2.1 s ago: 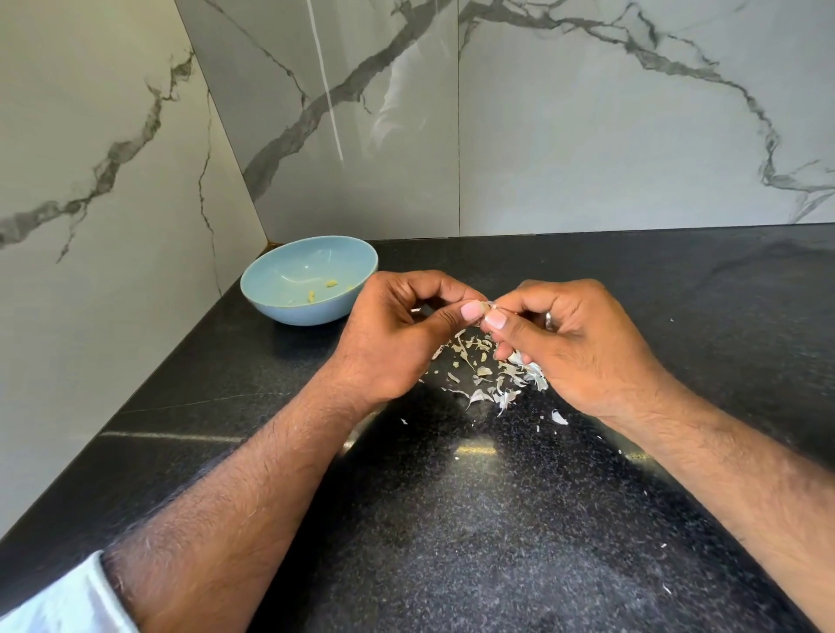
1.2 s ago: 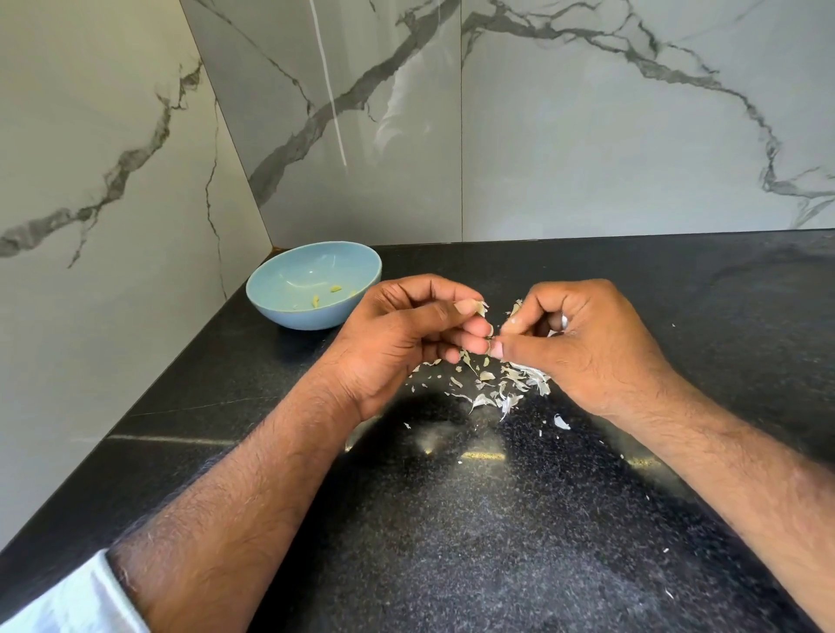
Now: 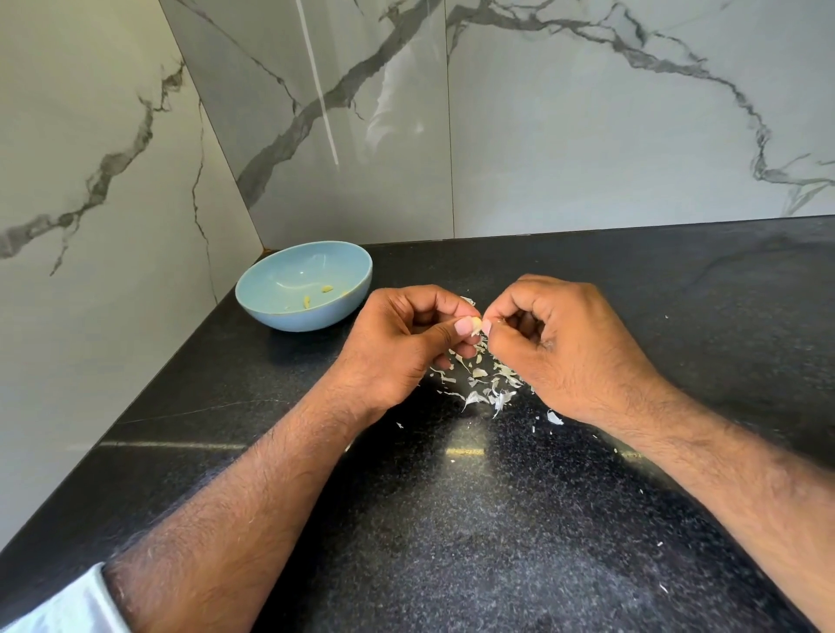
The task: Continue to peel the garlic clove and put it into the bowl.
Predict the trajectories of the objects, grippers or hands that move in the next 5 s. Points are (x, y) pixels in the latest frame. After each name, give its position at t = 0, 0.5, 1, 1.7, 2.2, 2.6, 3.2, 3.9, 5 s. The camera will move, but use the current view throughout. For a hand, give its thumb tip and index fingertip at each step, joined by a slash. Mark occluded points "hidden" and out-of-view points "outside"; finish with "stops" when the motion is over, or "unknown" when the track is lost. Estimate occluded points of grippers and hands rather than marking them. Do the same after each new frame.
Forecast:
small garlic clove: (476, 324) (483, 323) (480, 317) (461, 301) (475, 320) (483, 328) (475, 310) (484, 319) (467, 295)
left hand: (470, 325)/(473, 325) (477, 326)/(474, 324) (474, 326)/(472, 314) (458, 312)/(456, 293) (463, 322)/(464, 316) (473, 329)/(476, 327) (465, 312)/(463, 306) (479, 321)/(474, 318) (459, 305)/(456, 292)
right hand: (487, 326)/(490, 335) (493, 328)/(495, 338) (492, 321)/(486, 330) (490, 326)/(495, 337) (485, 318)/(484, 324) (491, 330)/(488, 340) (501, 329)/(501, 334) (494, 318)/(490, 332) (499, 339)/(528, 350)

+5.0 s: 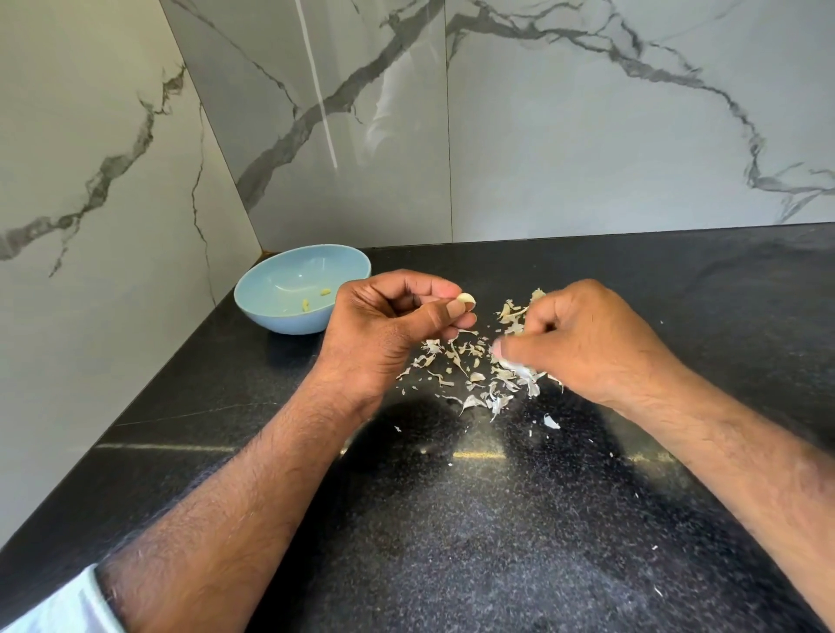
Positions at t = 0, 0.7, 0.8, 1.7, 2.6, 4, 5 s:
small garlic clove: (466, 300) (487, 313) (489, 307) (451, 322) hidden hidden hidden
small garlic clove: hidden hidden hidden hidden hidden (531, 299) (465, 303)
left hand: (458, 310)/(455, 297) (466, 331)/(453, 306) (461, 327)/(445, 301) (331, 233)/(318, 270) (396, 266)/(366, 309) (450, 306)/(439, 315) (399, 315)/(386, 330)
right hand: (497, 343)/(526, 355) (486, 326)/(485, 305) (488, 325)/(490, 303) (456, 333)/(451, 312) (480, 283)/(469, 272) (522, 288)/(516, 290) (440, 364)/(443, 369)

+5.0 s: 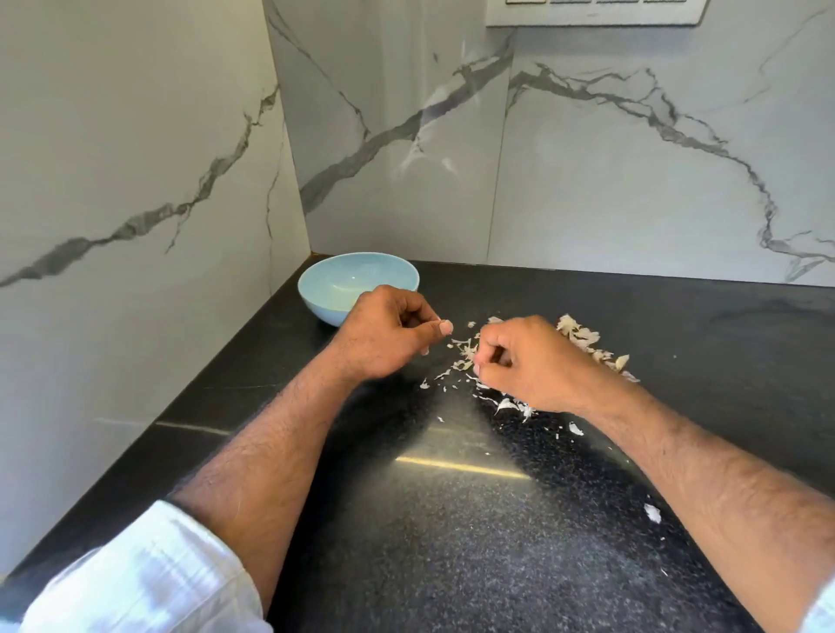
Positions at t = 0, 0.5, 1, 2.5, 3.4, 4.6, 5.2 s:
small garlic clove: (511, 317) (483, 316) (491, 315) (490, 331) (523, 305) (505, 314) (508, 315)
left hand: (450, 321)/(436, 333) (453, 326)/(440, 334) (484, 324)/(481, 324) (477, 333)/(482, 334) (472, 341)/(447, 337) (499, 323)/(492, 322) (501, 324)/(498, 318)
right hand: (479, 368)/(483, 373) (485, 319)/(487, 322) (499, 325)/(495, 315) (494, 331)/(498, 332) (523, 319)/(513, 318) stops

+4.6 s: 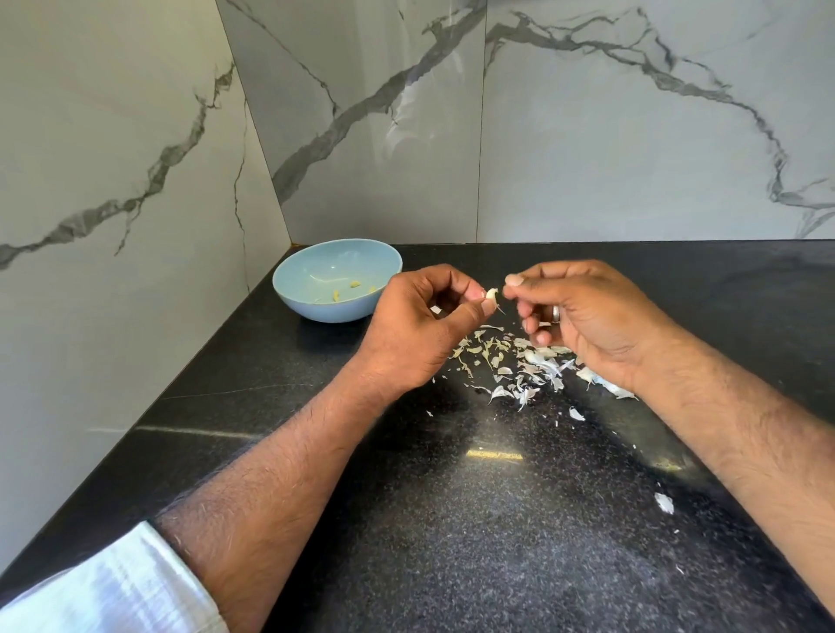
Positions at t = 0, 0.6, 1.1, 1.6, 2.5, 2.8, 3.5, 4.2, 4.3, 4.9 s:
small garlic clove: (492, 295) (495, 296) (489, 295) (454, 271) (488, 295) (492, 298) (483, 291) (484, 316) (487, 315) (499, 302)
left hand: (485, 305)/(478, 305) (487, 306)/(484, 300) (485, 307)/(482, 299) (447, 279)/(453, 265) (478, 303)/(478, 295) (481, 306)/(481, 298) (482, 308)/(468, 282) (475, 322)/(444, 288) (478, 324)/(445, 289) (474, 333)/(457, 301)
right hand: (507, 292)/(503, 299) (510, 295)/(497, 298) (500, 295)/(495, 303) (511, 326)/(513, 322) (500, 299)/(494, 299) (502, 299)/(498, 302) (523, 332)/(515, 314) (496, 310)/(487, 305) (498, 310)/(490, 309) (504, 307)/(494, 305)

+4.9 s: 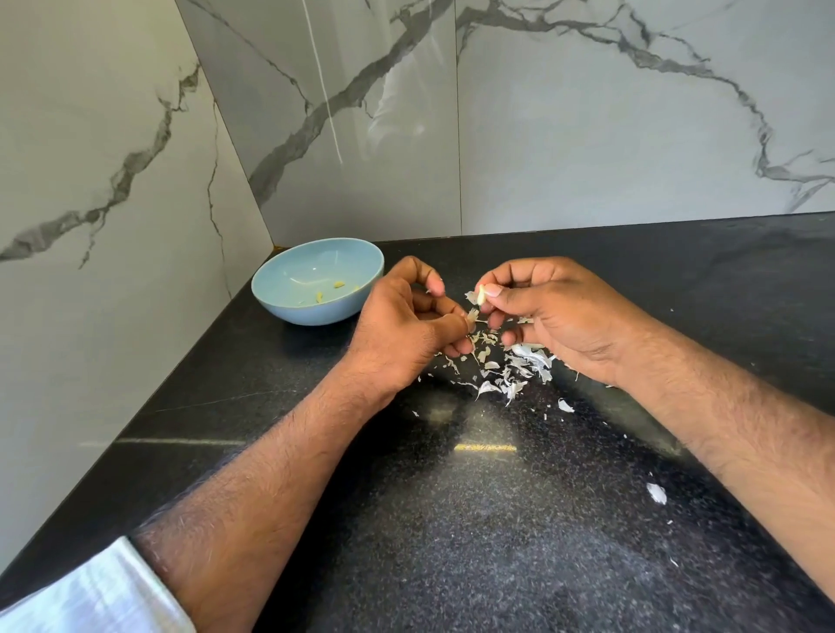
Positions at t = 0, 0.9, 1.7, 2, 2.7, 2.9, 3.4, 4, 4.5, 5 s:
small garlic clove: (481, 295) (480, 304) (485, 302) (466, 309) hidden hidden hidden hidden hidden hidden
small garlic clove: hidden hidden hidden hidden hidden hidden hidden (582, 313) (532, 308) (476, 319)
left hand: (459, 328)/(438, 297) (475, 316)/(454, 276) (424, 267)/(403, 267) (358, 259)/(340, 226) (301, 231)/(298, 249) (354, 232)/(326, 271) (510, 273)/(492, 228) (509, 280)/(497, 243) (457, 301)/(447, 284) (442, 297)/(432, 287)
right hand: (487, 300)/(477, 299) (494, 310)/(497, 273) (490, 312)/(502, 271) (471, 320)/(488, 267) (332, 271)/(348, 214) (395, 235)/(418, 250) (593, 297)/(579, 279) (595, 304)/(579, 311) (536, 307)/(522, 300) (473, 325)/(469, 305)

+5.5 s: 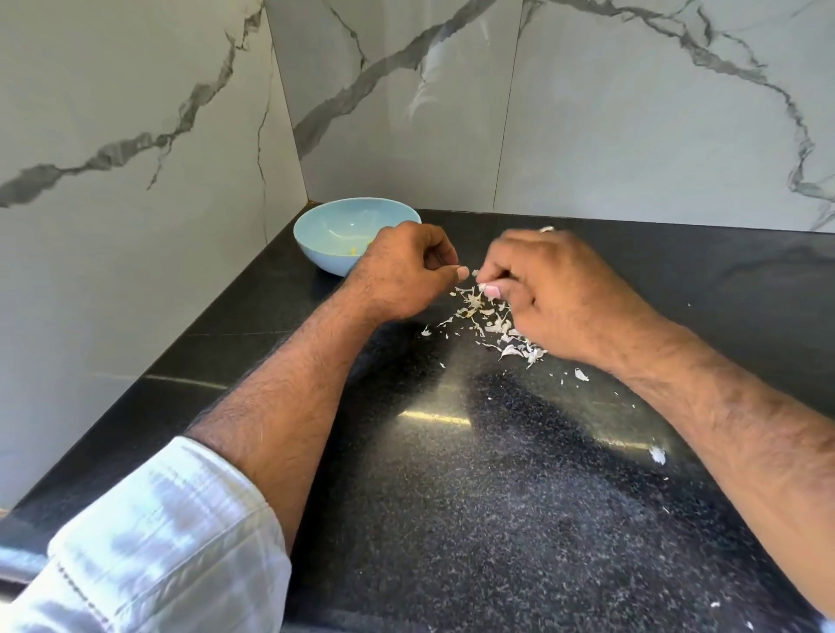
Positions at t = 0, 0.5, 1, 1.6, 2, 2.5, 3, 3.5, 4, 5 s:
small garlic clove: (483, 287) (498, 278) (513, 270) (517, 276) (511, 284) (514, 277) (533, 263) (523, 265) stops
left hand: (463, 268)/(452, 268) (464, 269)/(453, 271) (501, 274)/(495, 276) (502, 274)/(502, 282) (500, 281)/(501, 289) (493, 277)/(497, 285) (499, 277)/(484, 272) (519, 276)/(515, 269) (510, 277)/(512, 264) (509, 275)/(512, 266)
right hand: (496, 287)/(493, 289) (501, 323)/(488, 328) (521, 281)/(520, 272) (525, 282)/(524, 279) (523, 288)/(523, 285) (524, 282)/(517, 276) (542, 277)/(529, 262) (532, 274)/(535, 269) (534, 259)/(532, 263) (533, 265)/(528, 274)

